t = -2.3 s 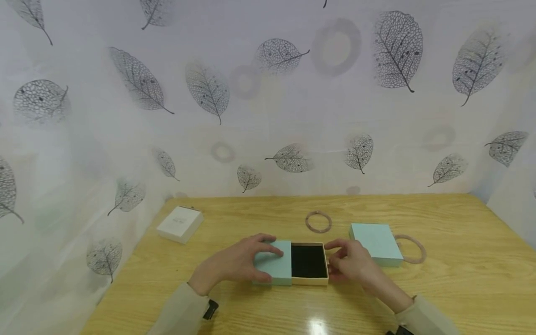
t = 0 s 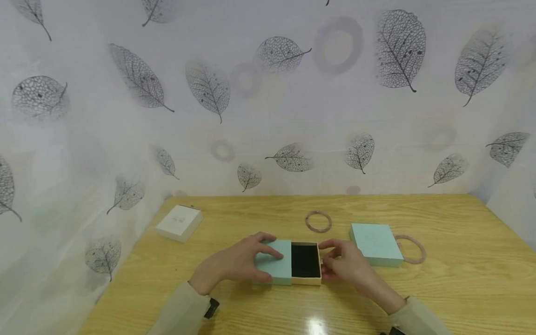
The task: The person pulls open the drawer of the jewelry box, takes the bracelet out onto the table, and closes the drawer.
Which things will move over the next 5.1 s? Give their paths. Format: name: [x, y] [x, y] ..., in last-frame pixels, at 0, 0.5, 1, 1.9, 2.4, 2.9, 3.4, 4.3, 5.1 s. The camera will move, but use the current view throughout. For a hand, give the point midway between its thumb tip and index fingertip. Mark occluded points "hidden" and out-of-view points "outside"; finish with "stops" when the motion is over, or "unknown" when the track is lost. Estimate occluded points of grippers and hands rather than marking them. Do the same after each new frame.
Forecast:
right hand: [321, 255] [320, 255] [318, 255] [316, 256] [314, 255] [312, 255] [310, 254] [305, 254] [302, 255]

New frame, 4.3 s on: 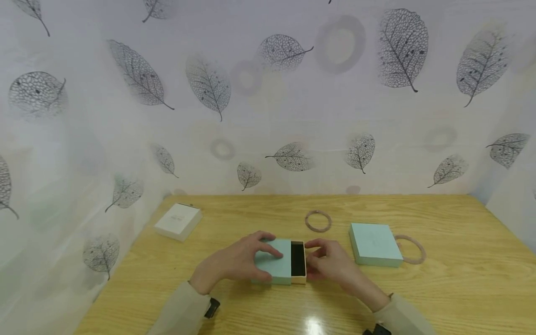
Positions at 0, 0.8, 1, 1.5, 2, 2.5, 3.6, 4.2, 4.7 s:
right hand: [305, 254] [302, 254] [302, 255] [299, 256] [297, 256] [297, 256] [293, 256] stops

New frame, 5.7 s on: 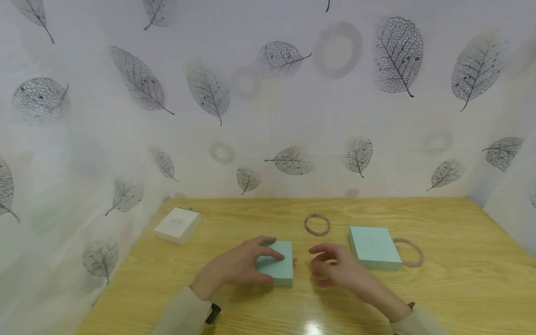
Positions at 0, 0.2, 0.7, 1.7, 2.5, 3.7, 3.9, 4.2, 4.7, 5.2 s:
small light blue jewelry box: [275, 262] [276, 259] [279, 253] [283, 236] hidden [288, 224] stops
left hand: [277, 271] [280, 268] [282, 260] [287, 243] unknown
right hand: [310, 259] [317, 259] [327, 260] [333, 261] [333, 262] [332, 261] [332, 261] [332, 262] [334, 261] [338, 261]

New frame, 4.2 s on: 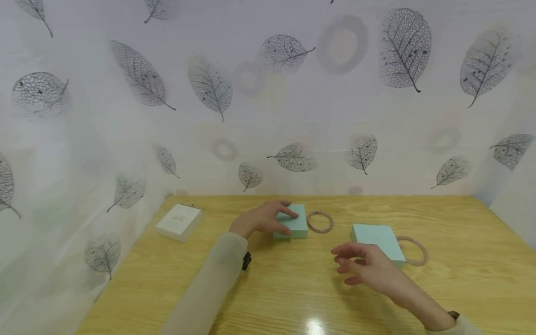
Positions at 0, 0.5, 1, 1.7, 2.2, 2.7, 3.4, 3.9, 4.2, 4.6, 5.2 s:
white jewelry box: [179, 221] [179, 221] [179, 221] [179, 221] [179, 221] [181, 222] [181, 223] [181, 223] [183, 225] [185, 227] [198, 238]
left hand: [294, 226] [295, 226] [274, 214] [207, 217] [188, 220] [189, 220] [189, 220] [189, 221] [190, 223] [192, 228] [206, 244]
right hand: [335, 260] [337, 259] [341, 260] [348, 258] [352, 259] [355, 260] stops

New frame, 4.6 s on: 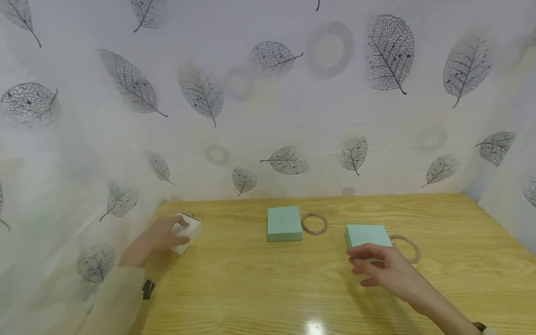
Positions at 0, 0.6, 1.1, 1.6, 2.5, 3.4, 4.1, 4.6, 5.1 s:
white jewelry box: [179, 233] [192, 243] [212, 250] [233, 261] [253, 269] [268, 273] [275, 280] [282, 283] [284, 284]
left hand: [187, 234] [200, 249] [216, 261] [234, 274] [255, 284] [268, 289] [275, 297] [282, 301] [286, 302]
right hand: [351, 259] [350, 258] [348, 258] [348, 256] [326, 261] [306, 272] [301, 276] [305, 280] [304, 279]

